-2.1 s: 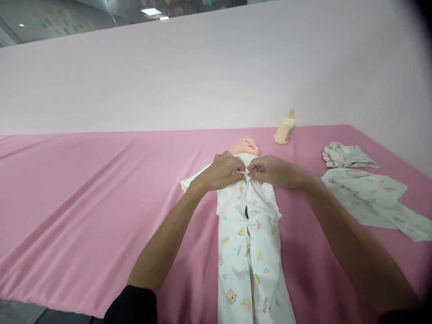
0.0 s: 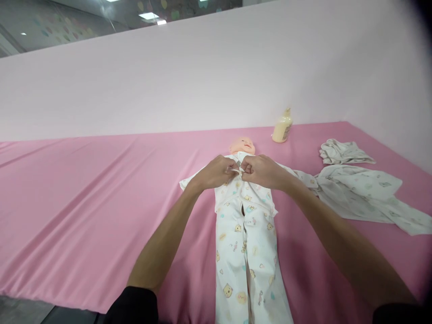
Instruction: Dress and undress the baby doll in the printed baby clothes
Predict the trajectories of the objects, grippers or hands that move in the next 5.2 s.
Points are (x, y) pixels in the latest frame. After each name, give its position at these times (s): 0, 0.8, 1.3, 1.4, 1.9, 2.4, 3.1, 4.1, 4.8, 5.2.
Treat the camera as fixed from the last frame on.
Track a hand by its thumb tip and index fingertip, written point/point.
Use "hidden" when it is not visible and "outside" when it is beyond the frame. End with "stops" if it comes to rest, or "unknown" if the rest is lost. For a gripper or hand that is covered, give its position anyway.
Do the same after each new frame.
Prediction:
baby doll: (242, 159) (242, 159) (242, 159) (242, 159) (242, 159) (236, 165) (237, 166) (240, 168) (245, 167) (248, 165)
printed baby wrap shirt: (242, 190) (272, 171) (276, 181) (277, 181) (276, 179) (211, 183) (208, 187) stops
left hand: (236, 173)/(232, 180) (194, 168)/(190, 171) (221, 158)/(218, 159) (220, 154)/(218, 159) (215, 158)/(207, 162) (217, 156)/(209, 166) (210, 159)/(209, 164) (208, 164)/(206, 166) (198, 166)/(196, 170) unknown
right hand: (247, 175)/(246, 174) (315, 157)/(320, 165) (278, 162)/(285, 162) (273, 161)/(278, 163) (277, 158)/(285, 160) (223, 162)/(222, 159) (218, 176)/(217, 164) (222, 168)/(222, 159) (218, 169)/(216, 162) (221, 164)/(217, 157)

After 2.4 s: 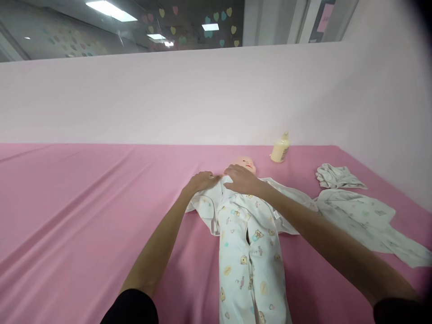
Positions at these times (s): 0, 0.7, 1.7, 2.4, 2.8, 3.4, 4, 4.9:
baby doll: (243, 189) (242, 187) (244, 190) (250, 189) (252, 187) (251, 185) (253, 185) (248, 188)
printed baby wrap shirt: (213, 203) (209, 207) (210, 208) (213, 209) (211, 210) (209, 212) (205, 213) (203, 216)
left hand: (221, 176)/(211, 184) (213, 177)/(211, 182) (212, 185)/(208, 185) (200, 185)/(197, 188) unknown
right hand: (227, 183)/(226, 179) (220, 196)/(219, 183) (225, 188)/(225, 178) (221, 189)/(219, 181) (224, 184)/(221, 176) (214, 184)/(211, 180) (213, 186)/(213, 182) (201, 189)/(200, 180)

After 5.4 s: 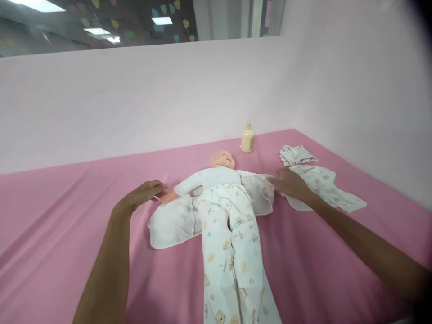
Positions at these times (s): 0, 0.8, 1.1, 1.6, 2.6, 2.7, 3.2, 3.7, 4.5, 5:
printed baby wrap shirt: (253, 192) (261, 176) (262, 179) (265, 186) (266, 184) (267, 184) (265, 187) (266, 190) stops
left hand: (170, 186)/(170, 190) (242, 176)/(245, 176) (249, 182)/(246, 170) (248, 185)/(244, 174) (246, 186)/(247, 168) (245, 184)/(247, 169) (252, 185)/(252, 172) (252, 180)/(255, 176) (255, 183)/(256, 178) (257, 184)/(260, 177)
right hand: (268, 177)/(274, 175) (282, 156)/(280, 161) (280, 159)/(279, 165) (287, 174)/(289, 176) (300, 161)/(299, 158) (303, 160)/(302, 157) (300, 168)/(298, 165) (273, 182)/(283, 182) (281, 179)/(285, 179) (281, 187)/(291, 189)

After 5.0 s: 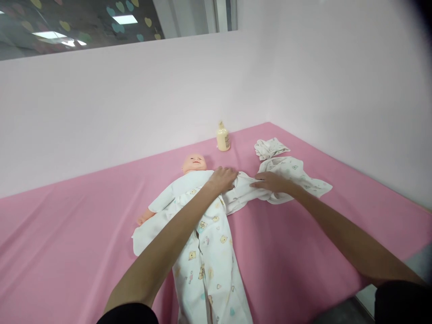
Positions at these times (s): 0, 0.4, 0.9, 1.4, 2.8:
left hand: (232, 185)/(235, 177) (235, 183)/(236, 175) (227, 179)/(231, 173) (232, 184)/(235, 181) (241, 181)/(235, 177)
right hand: (253, 185)/(264, 185) (260, 183)/(269, 184) (263, 189)/(270, 189) (262, 187)/(266, 189) (264, 189)/(274, 189)

